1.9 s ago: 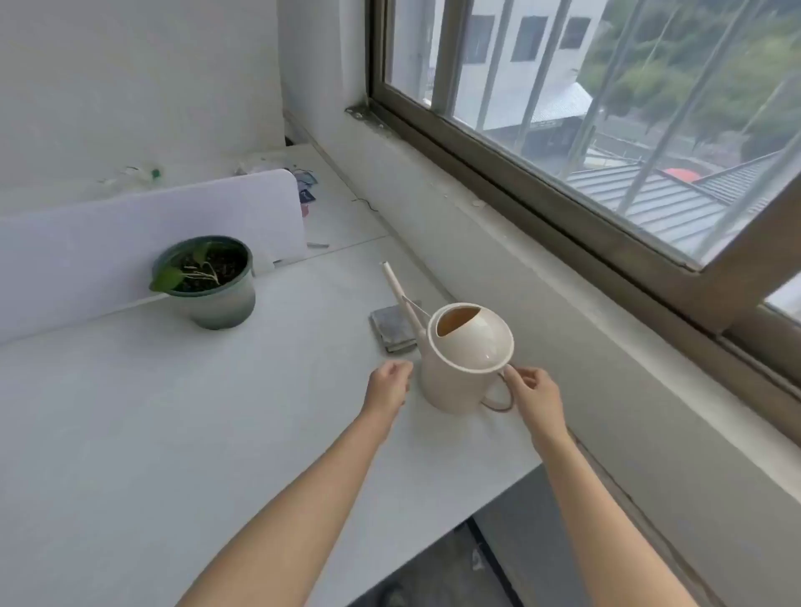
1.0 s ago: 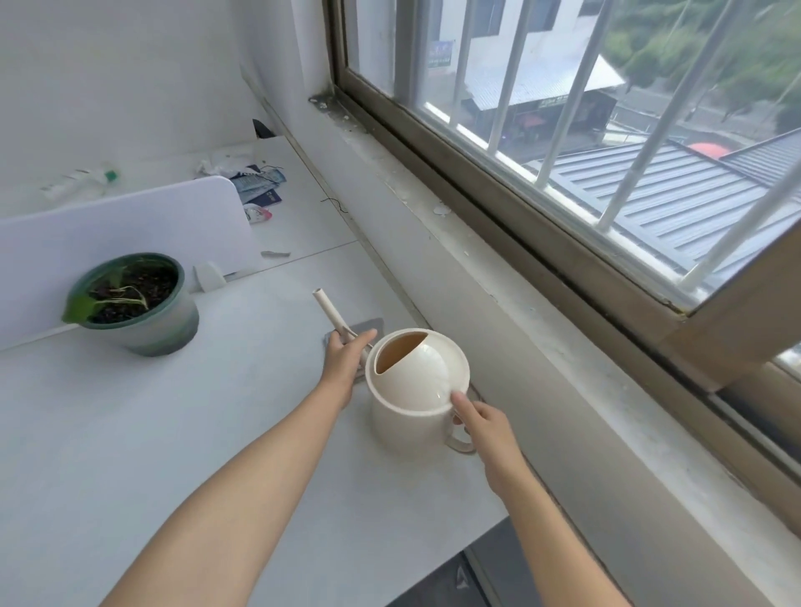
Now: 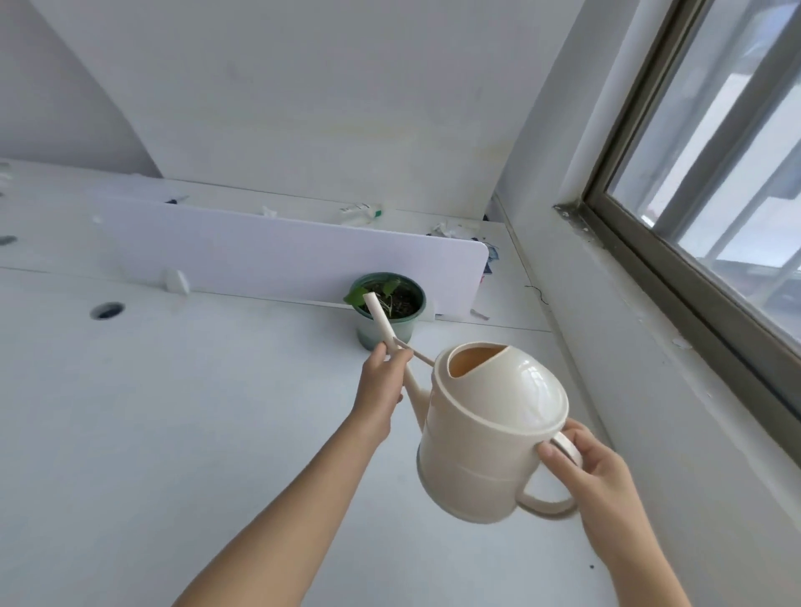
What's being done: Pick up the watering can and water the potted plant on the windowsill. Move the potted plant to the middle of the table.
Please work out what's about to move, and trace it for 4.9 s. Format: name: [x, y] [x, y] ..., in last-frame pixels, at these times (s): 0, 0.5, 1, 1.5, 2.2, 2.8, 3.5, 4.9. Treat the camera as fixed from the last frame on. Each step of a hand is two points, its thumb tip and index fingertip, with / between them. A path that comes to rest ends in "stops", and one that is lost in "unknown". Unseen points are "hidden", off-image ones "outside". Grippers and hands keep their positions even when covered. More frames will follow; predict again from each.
cream watering can: [488, 429] [471, 396] [467, 385] [481, 378] [475, 413] [408, 450] [344, 452] [342, 453]
left hand: [407, 349]/[413, 349] [404, 339]/[410, 340] [406, 332]/[414, 337] [422, 332]/[427, 336] [417, 351]/[421, 357] [336, 382]/[343, 384] [253, 410]/[259, 407] [341, 286]/[362, 281]
right hand: [553, 461]/[527, 444] [486, 400]/[491, 394] [484, 382]/[487, 376] [494, 367]/[497, 365] [486, 416]/[491, 414] [433, 487]/[442, 492] [374, 471]/[381, 458] [410, 309]/[419, 300]

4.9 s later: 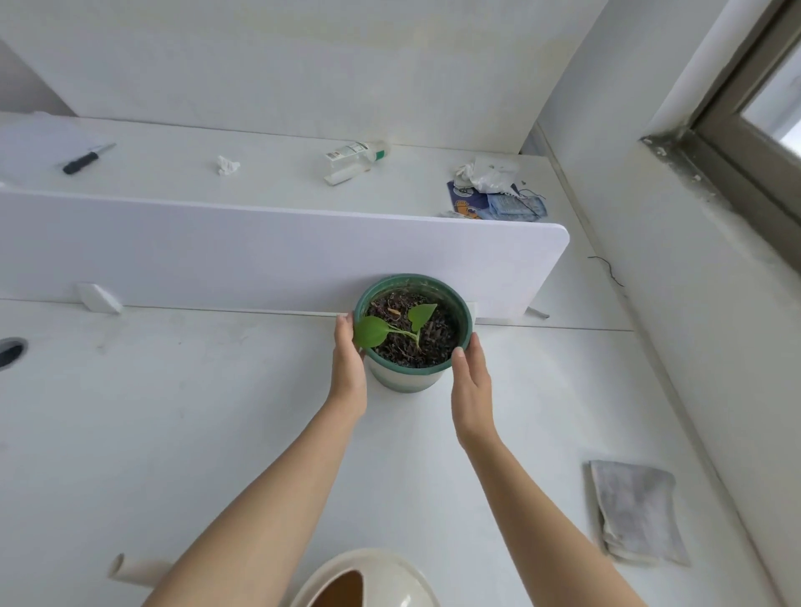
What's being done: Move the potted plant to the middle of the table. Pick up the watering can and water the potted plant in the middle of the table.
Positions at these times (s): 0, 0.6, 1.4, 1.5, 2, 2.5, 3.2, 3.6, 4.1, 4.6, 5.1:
cream watering can: [369, 591] [369, 591] [369, 591] [369, 591] [369, 591] [378, 600] outside outside hidden hidden hidden
left hand: [341, 315]/[375, 301] [346, 305]/[359, 301] [173, 544]/[209, 539] outside [171, 592]/[177, 537] [185, 584]/[199, 567] outside unknown
right hand: [454, 349]/[463, 324] [458, 347]/[465, 329] [514, 565]/[509, 513] outside/[511, 569] outside outside outside unknown

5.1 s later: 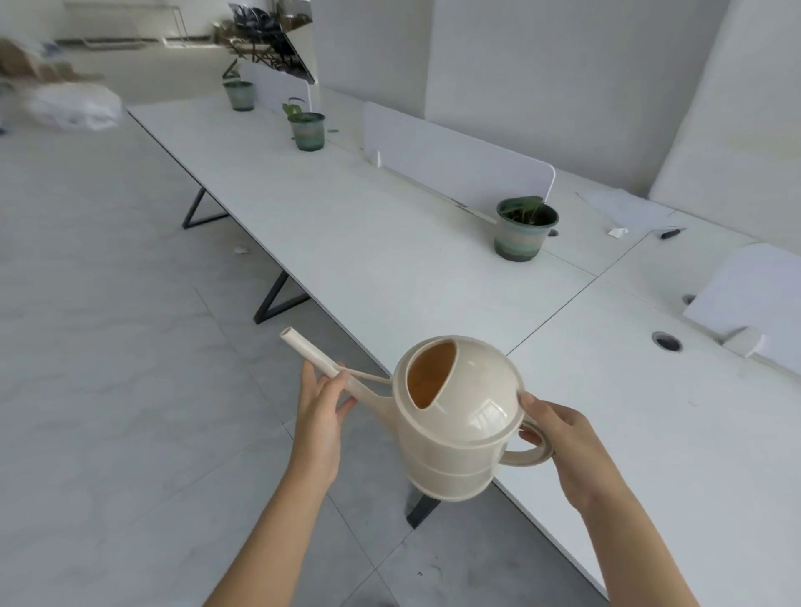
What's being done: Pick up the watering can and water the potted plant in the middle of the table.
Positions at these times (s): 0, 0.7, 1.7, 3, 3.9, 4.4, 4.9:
cream watering can: [456, 414] [336, 301] [433, 247] [502, 239] [520, 237] [506, 227] [506, 226]
left hand: [343, 369]/[333, 342] [282, 251]/[288, 233] [409, 207]/[413, 194] [502, 214]/[502, 212] [525, 219]/[515, 214] [513, 213]/[511, 211] [511, 212]/[507, 208]
right hand: [518, 396]/[497, 422] [355, 283]/[361, 308] [447, 221]/[439, 247] [508, 219]/[499, 222] [525, 206]/[513, 208] [507, 193]/[497, 195] [510, 194]/[501, 197]

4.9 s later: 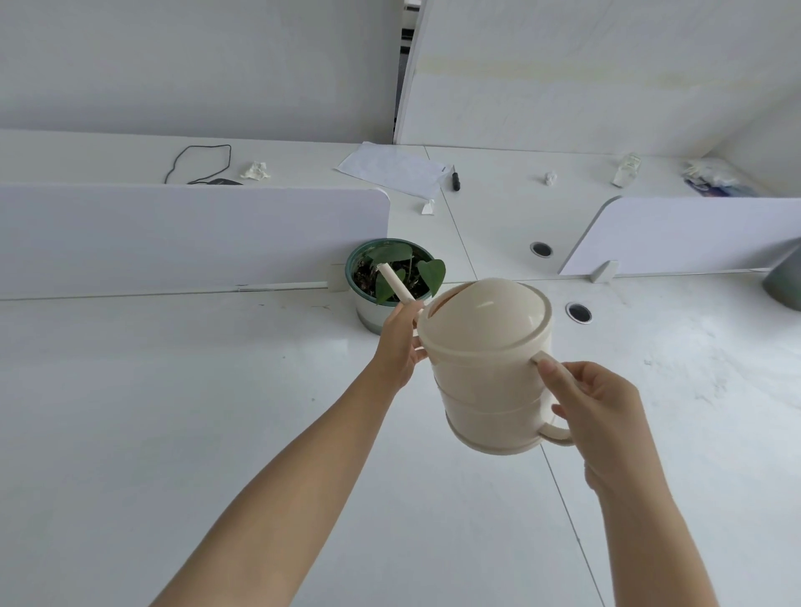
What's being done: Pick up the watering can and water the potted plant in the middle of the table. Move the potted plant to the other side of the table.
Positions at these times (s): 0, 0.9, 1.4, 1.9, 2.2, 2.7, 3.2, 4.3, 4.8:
cream watering can: [488, 364] [518, 447] [452, 460] [386, 487] [373, 495] stops
left hand: [428, 311]/[426, 312] [441, 371]/[444, 369] [355, 415]/[350, 391] [266, 476]/[259, 452] [253, 500]/[242, 469] [242, 541]/[255, 515] [331, 363]/[333, 345] [363, 294]/[344, 287] [369, 276]/[337, 271]
right hand: [538, 355]/[538, 376] [578, 480]/[569, 486] [512, 481]/[509, 491] [443, 496]/[435, 501] [431, 501]/[425, 506] [438, 492]/[439, 471] [444, 361]/[437, 354] [441, 263]/[431, 263] [437, 269]/[422, 269]

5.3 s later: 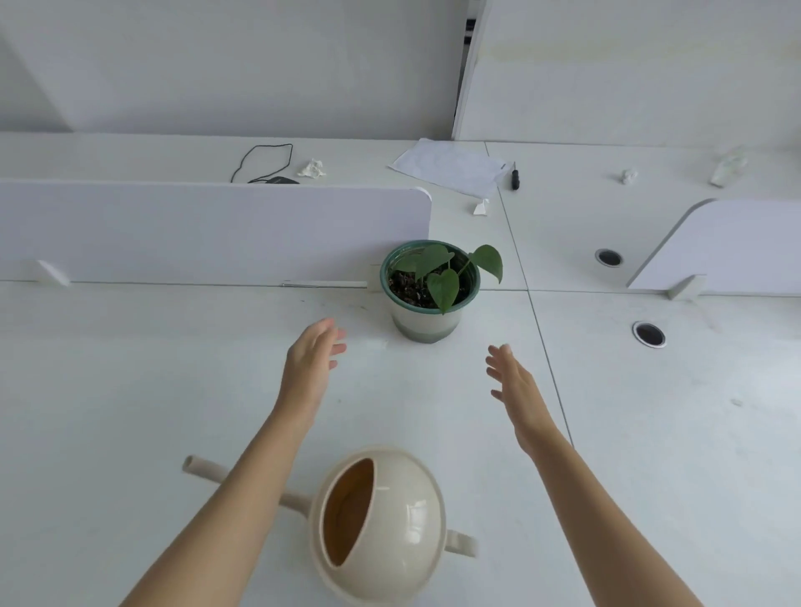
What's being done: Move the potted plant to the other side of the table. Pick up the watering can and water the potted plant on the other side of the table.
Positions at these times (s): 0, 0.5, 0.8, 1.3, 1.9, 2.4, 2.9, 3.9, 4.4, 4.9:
cream watering can: [377, 527] [377, 527] [377, 527] [386, 533] outside outside hidden hidden hidden hidden
left hand: [330, 325]/[339, 315] [202, 507]/[226, 485] [223, 486]/[238, 461] [232, 476]/[246, 465] outside unknown
right hand: [501, 344]/[487, 346] [474, 498]/[448, 515] [448, 525]/[436, 541] [445, 545]/[427, 548] outside unknown

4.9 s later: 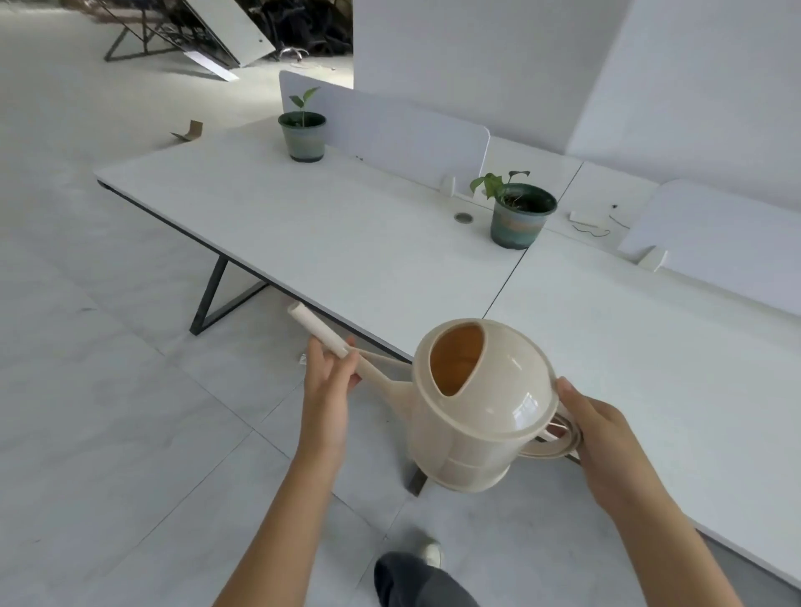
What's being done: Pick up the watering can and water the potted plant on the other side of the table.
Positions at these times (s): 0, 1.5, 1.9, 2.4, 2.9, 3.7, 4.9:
cream watering can: [478, 403] [553, 242] [552, 237] [551, 232] [559, 224] [516, 264] [441, 259]
left hand: [359, 344]/[345, 323] [524, 222]/[534, 216] [527, 228]/[535, 227] [530, 219]/[538, 217] [540, 213]/[544, 213] [486, 240]/[495, 238] [393, 241]/[392, 232]
right hand: [552, 375]/[525, 412] [584, 242]/[570, 238] [571, 213]/[564, 226] [581, 213]/[572, 219] [590, 209]/[580, 217] [537, 261]/[532, 274] [470, 264]/[469, 267]

